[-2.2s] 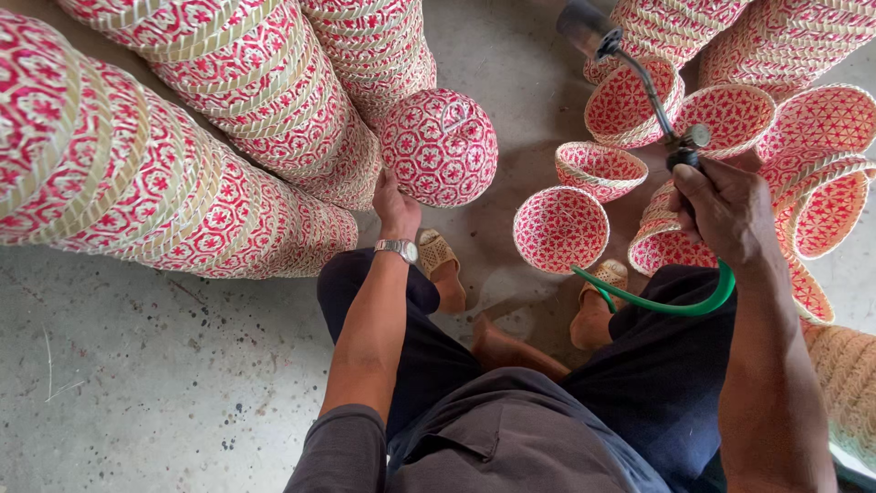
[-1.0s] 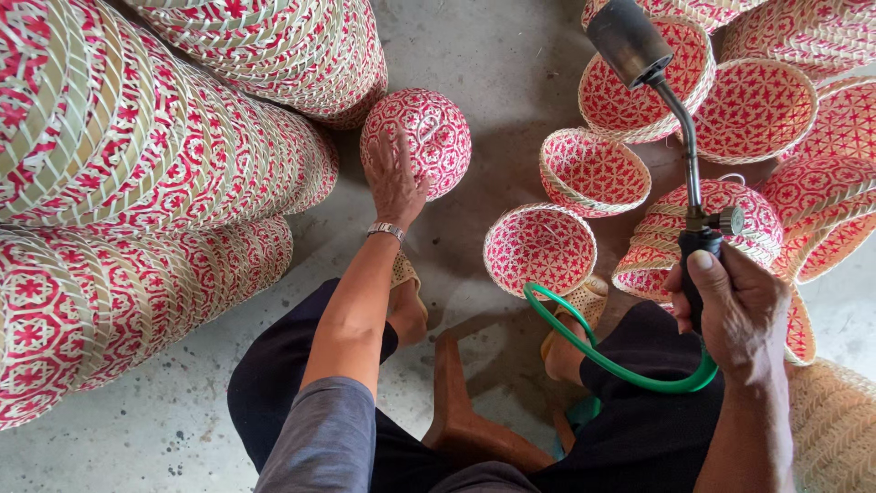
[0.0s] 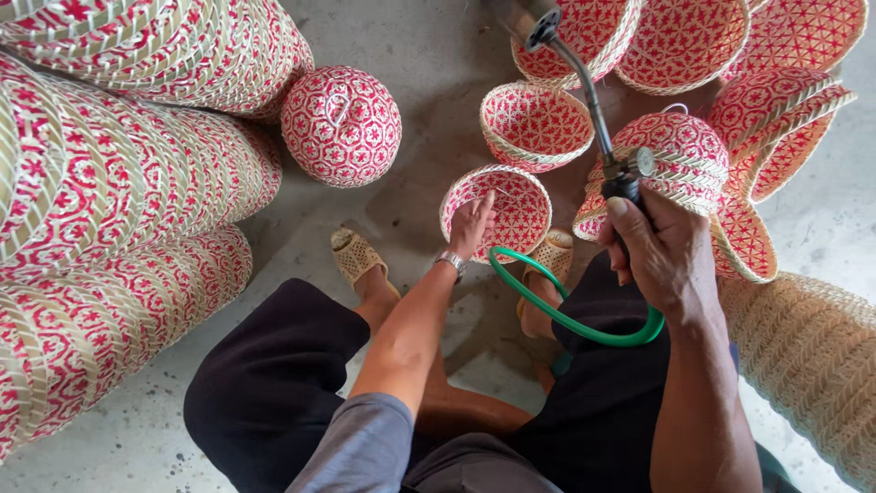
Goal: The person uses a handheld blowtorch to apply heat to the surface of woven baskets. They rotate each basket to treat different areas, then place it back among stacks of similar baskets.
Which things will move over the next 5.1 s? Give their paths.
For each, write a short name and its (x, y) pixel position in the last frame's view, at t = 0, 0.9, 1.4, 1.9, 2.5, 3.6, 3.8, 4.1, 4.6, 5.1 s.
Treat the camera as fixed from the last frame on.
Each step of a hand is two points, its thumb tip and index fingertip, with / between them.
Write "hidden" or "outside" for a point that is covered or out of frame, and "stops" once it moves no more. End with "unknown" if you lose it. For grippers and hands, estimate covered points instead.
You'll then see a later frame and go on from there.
blowtorch with green hose: (597, 116) (558, 167) (477, 289) (460, 329) (514, 306) (464, 353) (504, 311) (545, 291) (479, 340) (514, 327)
red-patterned woven basket: (495, 214) (380, 216) (148, 302) (146, 219) (28, 366) (197, 251) (198, 217) (160, 274) (234, 335) (121, 352)
left hand: (490, 206)/(484, 200) (338, 214)/(347, 192) (38, 306)/(59, 259) (99, 264)/(113, 211) outside (155, 257)/(158, 225) (151, 251)/(158, 220) (84, 289)/(94, 247) (223, 298)/(228, 262) (140, 328)/(133, 294)
right hand: (615, 197)/(606, 232) (614, 255)/(613, 281) (583, 378)/(602, 397) (560, 396)/(567, 395) (604, 384)/(614, 395) (558, 433)/(562, 401) (587, 388)/(588, 382) (628, 377)/(634, 386) (607, 439)/(599, 386) (598, 402)/(593, 376)

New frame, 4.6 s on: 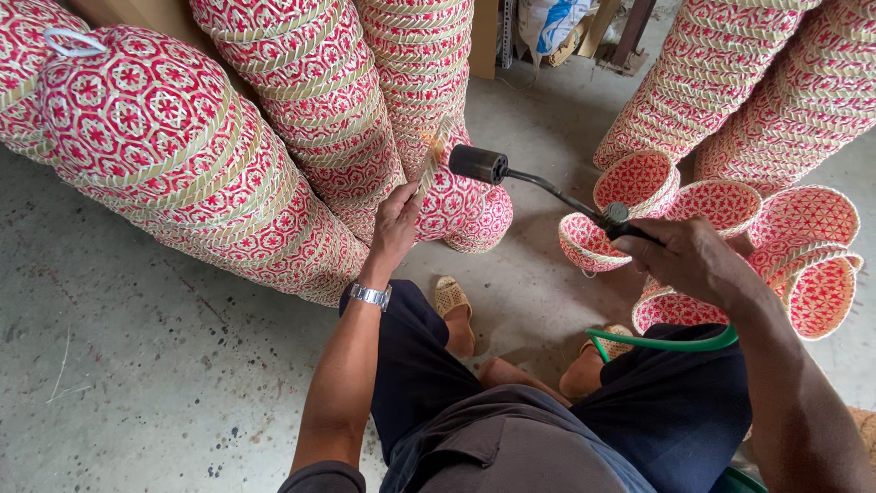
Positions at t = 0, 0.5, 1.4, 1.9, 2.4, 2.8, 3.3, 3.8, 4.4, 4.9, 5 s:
blowtorch with green hose: (561, 197) (571, 238) (574, 205) (587, 196) (618, 138) (610, 153) (533, 228) (525, 236) (544, 222) (545, 230) (543, 235)
red-patterned woven basket: (446, 185) (421, 160) (438, 169) (408, 149) (501, 189) (541, 250) (496, 202) (448, 173) (424, 164) (407, 155) (410, 156)
left hand: (422, 195)/(427, 185) (385, 193)/(390, 178) (408, 196)/(416, 185) (428, 229)/(434, 208) (512, 275)/(521, 254) (494, 229)/(462, 186) (451, 239)/(452, 232) (432, 230)/(415, 211) (417, 223)/(398, 208) (407, 216)/(386, 206) (408, 217)/(388, 205)
right hand: (623, 246)/(618, 239) (619, 281)/(616, 282) (638, 259)/(647, 268) (638, 251)/(639, 251) (580, 224)/(609, 230) (605, 232)/(627, 238) (575, 276)/(579, 259) (564, 280)/(566, 255) (580, 282)/(590, 274) (586, 289)/(590, 277) (589, 289)/(594, 275)

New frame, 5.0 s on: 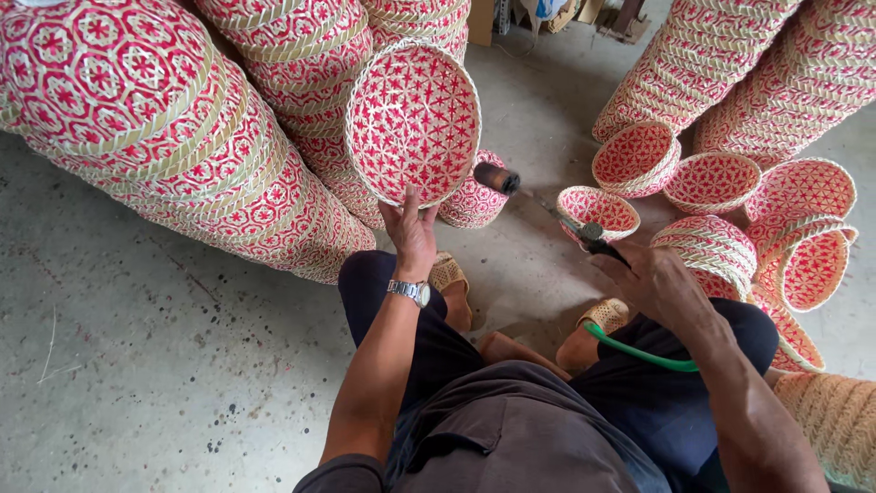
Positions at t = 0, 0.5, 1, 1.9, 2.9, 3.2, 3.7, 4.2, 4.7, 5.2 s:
blowtorch with green hose: (552, 210) (563, 192) (590, 173) (580, 204) (631, 118) (608, 132) (515, 246) (549, 216) (595, 157) (618, 146)
red-patterned woven basket: (412, 125) (452, 150) (455, 158) (482, 171) (531, 195) (542, 230) (464, 169) (425, 154) (469, 188) (521, 213)
left hand: (410, 190)/(390, 178) (426, 200)/(416, 187) (404, 181)/(412, 177) (439, 199)/(441, 197) (494, 247)/(481, 232) (466, 229)/(474, 215) (433, 225)/(420, 204) (416, 220)/(390, 202) (419, 222)/(423, 215) (519, 271)/(505, 221)
right hand: (598, 266)/(603, 251) (600, 247)/(608, 238) (626, 235)/(628, 232) (612, 258)/(619, 253) (609, 202)/(617, 214) (614, 207)/(630, 214) (560, 284)/(563, 266) (593, 279)/(594, 254) (608, 229)/(621, 235) (589, 209)/(603, 233)

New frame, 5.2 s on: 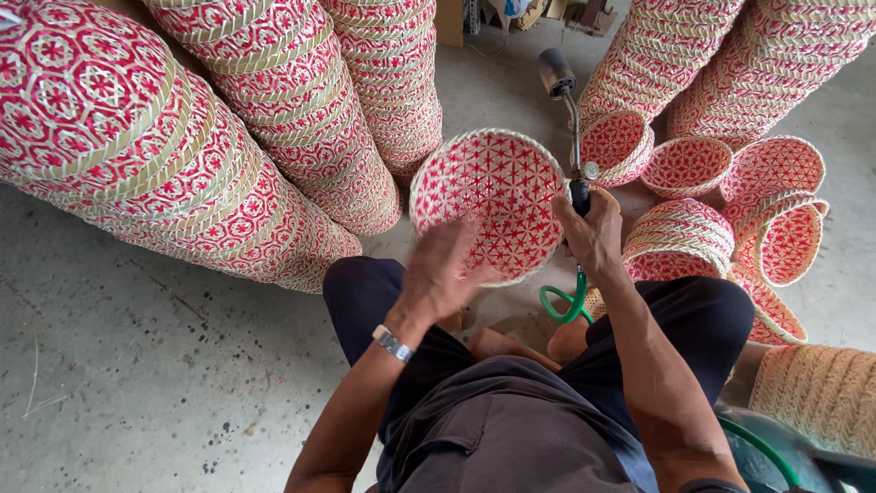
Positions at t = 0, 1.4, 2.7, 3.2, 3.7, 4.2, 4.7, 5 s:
blowtorch with green hose: (575, 133) (594, 120) (595, 107) (608, 114) (594, 141) (550, 145) (542, 181) (548, 179)
red-patterned woven basket: (489, 207) (419, 184) (434, 169) (447, 191) stops
red-patterned woven basket: (569, 205) (569, 205) (569, 205) (542, 225) (477, 190) (393, 154) (388, 136) (379, 130)
left hand: (493, 264)/(474, 216) (367, 210)/(377, 197) (451, 184)/(427, 145) (537, 251)/(542, 246) (448, 171)/(451, 174) (312, 160)/(330, 148) (322, 182)/(345, 157) (317, 176)/(338, 152)
right hand: (555, 197)/(570, 219) (614, 173)/(615, 202) (613, 153)/(609, 175) (615, 162)/(613, 183) (626, 179)/(627, 202) (602, 194)/(610, 215) (591, 234)/(603, 259) (591, 232)/(604, 257)

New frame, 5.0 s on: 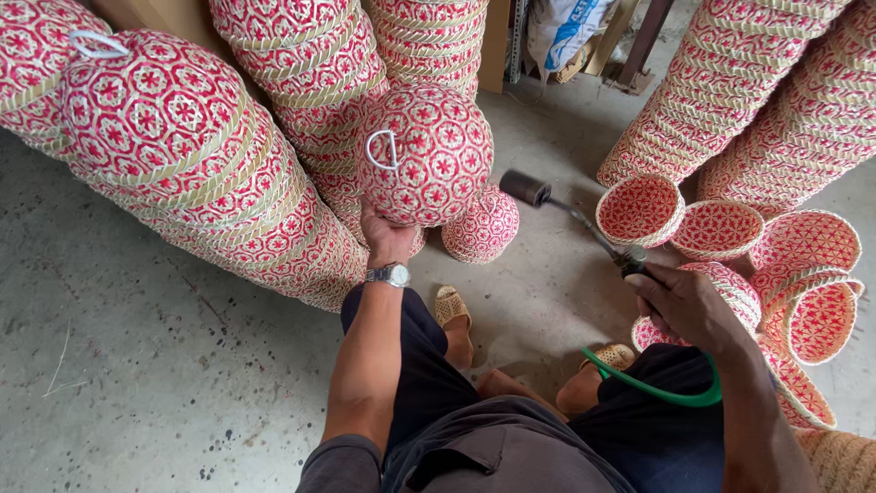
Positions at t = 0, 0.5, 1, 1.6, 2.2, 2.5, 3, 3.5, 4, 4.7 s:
blowtorch with green hose: (589, 223) (623, 208) (568, 218) (613, 217) (557, 252) (591, 231) (563, 266) (596, 226) (591, 192) (628, 174)
red-patterned woven basket: (424, 155) (438, 180) (446, 179) (439, 163) (435, 160) (437, 167) (427, 163) (432, 170) (474, 185) (548, 273)
left hand: (361, 191)/(384, 171) (364, 159)/(382, 168) (401, 185)/(417, 178) (374, 177)/(381, 171) (375, 182)/(385, 167) (381, 175)/(391, 186) (372, 185)/(381, 173) (449, 227)/(445, 213) (474, 265)/(481, 255) (492, 237)/(472, 199)
right hand: (628, 281)/(638, 308) (667, 257)/(666, 280) (615, 273)/(621, 268) (653, 268)/(651, 276) (613, 299)/(620, 313) (647, 282)/(653, 300) (609, 305)/(620, 326) (639, 285)/(649, 296) (623, 255)/(628, 249) (617, 257)/(639, 265)

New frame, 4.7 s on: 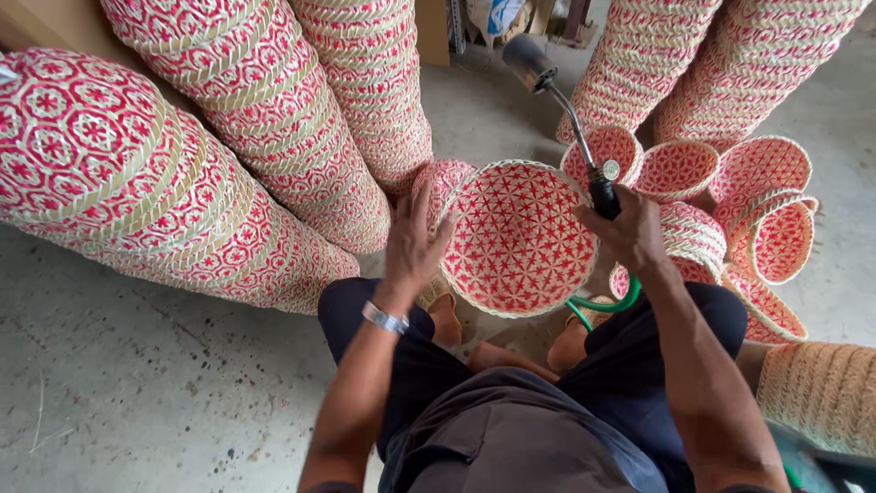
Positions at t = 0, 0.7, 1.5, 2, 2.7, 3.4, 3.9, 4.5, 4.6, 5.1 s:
blowtorch with green hose: (575, 126) (479, 228) (481, 234) (509, 222) (556, 197) (566, 186) (501, 204) (499, 219) (535, 215) (536, 148)
red-patterned woven basket: (517, 238) (459, 193) (380, 165) (375, 176) (414, 177) (438, 190) (472, 207) (470, 209) (458, 204) (465, 238)
left hand: (451, 213)/(424, 178) (416, 238)/(418, 229) (394, 233)/(377, 223) (404, 237)/(383, 227) (387, 230)/(383, 220) (392, 221)/(393, 208) (416, 225)/(420, 211) (416, 227)/(417, 215) (400, 227)/(407, 219) (404, 219)/(396, 199)
right hand: (578, 211)/(600, 215) (525, 269)/(534, 262) (526, 274)/(535, 267) (552, 270)/(558, 257) (597, 242)/(606, 239) (599, 233)/(613, 232) (551, 251)/(557, 240) (551, 260)/(558, 247) (574, 255)/(577, 233) (534, 219)/(561, 222)

